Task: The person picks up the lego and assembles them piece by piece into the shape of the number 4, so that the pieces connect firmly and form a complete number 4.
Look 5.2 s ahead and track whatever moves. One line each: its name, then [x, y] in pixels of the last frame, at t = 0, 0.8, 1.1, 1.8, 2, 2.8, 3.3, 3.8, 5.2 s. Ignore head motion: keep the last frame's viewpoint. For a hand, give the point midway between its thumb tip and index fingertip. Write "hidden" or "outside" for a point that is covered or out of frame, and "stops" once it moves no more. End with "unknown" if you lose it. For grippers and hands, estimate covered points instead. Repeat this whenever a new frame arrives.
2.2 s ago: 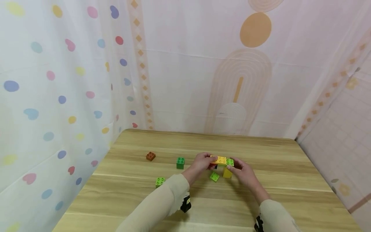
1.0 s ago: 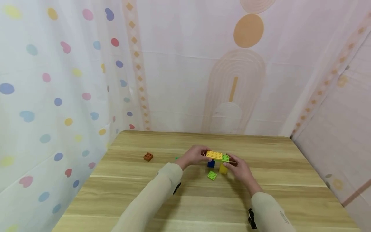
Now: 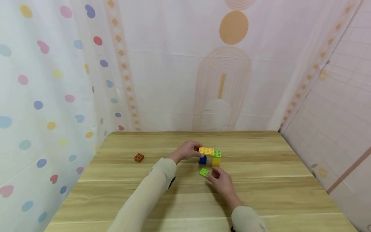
flat lime green lego plate: [204, 172] [204, 172] [203, 173] [211, 164] [218, 157] [220, 151] stops
right hand: [200, 170] [195, 172] [194, 173] [202, 164] [208, 158] [211, 151] [210, 152] stops

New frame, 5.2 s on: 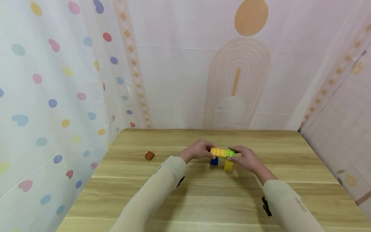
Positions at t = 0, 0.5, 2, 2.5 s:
left hand: [207, 154] [207, 154] [197, 147] [196, 154]

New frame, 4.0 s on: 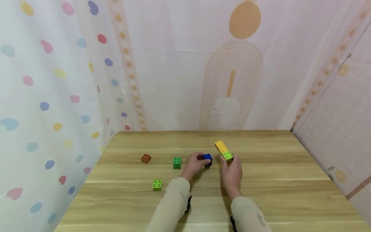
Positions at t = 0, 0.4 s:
blue lego brick: [208, 160] [200, 153]
left hand: [199, 157] [191, 151]

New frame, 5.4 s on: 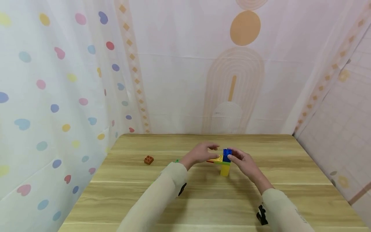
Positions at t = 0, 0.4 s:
left hand: [211, 150] [195, 140]

